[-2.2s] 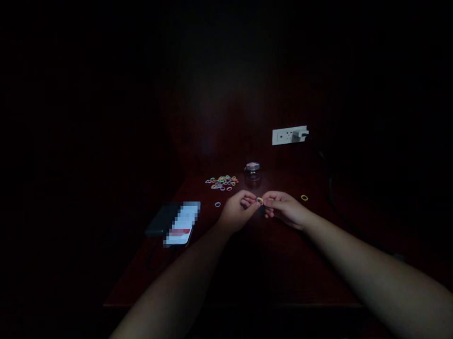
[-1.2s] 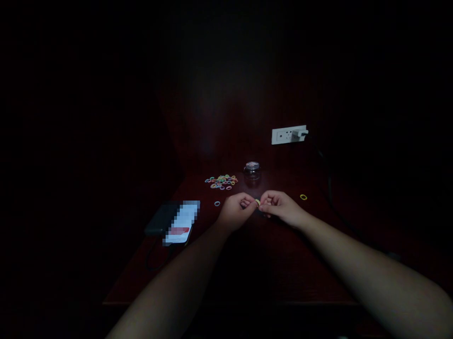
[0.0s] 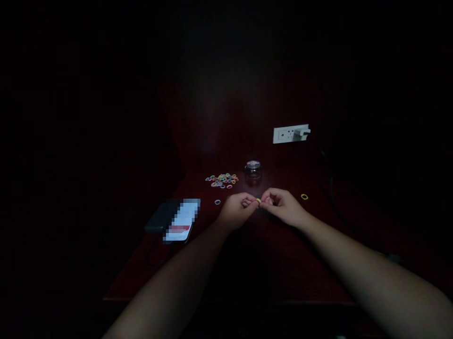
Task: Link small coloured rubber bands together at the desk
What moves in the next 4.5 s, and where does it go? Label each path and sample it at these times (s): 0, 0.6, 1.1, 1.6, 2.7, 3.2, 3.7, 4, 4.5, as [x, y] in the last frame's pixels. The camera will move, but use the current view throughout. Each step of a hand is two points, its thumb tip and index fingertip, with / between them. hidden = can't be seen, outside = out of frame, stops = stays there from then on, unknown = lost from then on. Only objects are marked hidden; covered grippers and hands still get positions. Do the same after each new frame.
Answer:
right hand: [259, 205]/[262, 204] [263, 209]/[267, 209] [264, 212]/[269, 210] [261, 211]/[268, 210] [262, 206]/[264, 207] stops

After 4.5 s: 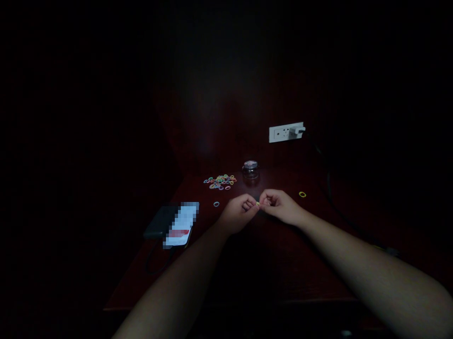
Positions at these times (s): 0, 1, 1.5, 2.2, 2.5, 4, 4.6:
right hand: [257, 209]/[262, 207] [260, 209]/[262, 205] [260, 209]/[255, 204] [259, 204]/[258, 204] [259, 203]/[258, 204] [260, 198]/[260, 201] [260, 204]/[259, 205]

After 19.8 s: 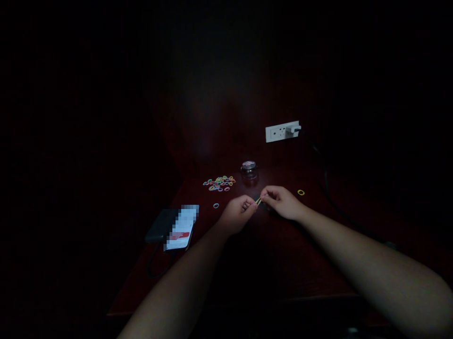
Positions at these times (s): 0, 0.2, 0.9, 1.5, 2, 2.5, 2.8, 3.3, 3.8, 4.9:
yellow rubber band: [258, 201] [258, 201] [257, 202] [264, 199] [260, 204] [265, 200] [295, 186] [295, 188] [295, 178] [290, 187]
left hand: [258, 205]/[256, 209] [258, 205]/[256, 208] [259, 206]/[256, 206] [257, 206]/[256, 201] [261, 209]/[259, 209] [258, 213]/[257, 210] [257, 214]/[256, 213] [257, 214]/[256, 211] [258, 211]/[254, 210] [245, 202]/[242, 200]
right hand: [260, 196]/[263, 201] [259, 198]/[262, 202] [257, 203]/[260, 206] [265, 198]/[268, 200] [263, 203]/[263, 206] [270, 200]/[270, 202] [299, 187]/[297, 190] [295, 189]/[298, 191] [296, 178]/[299, 182] [295, 190]/[293, 190]

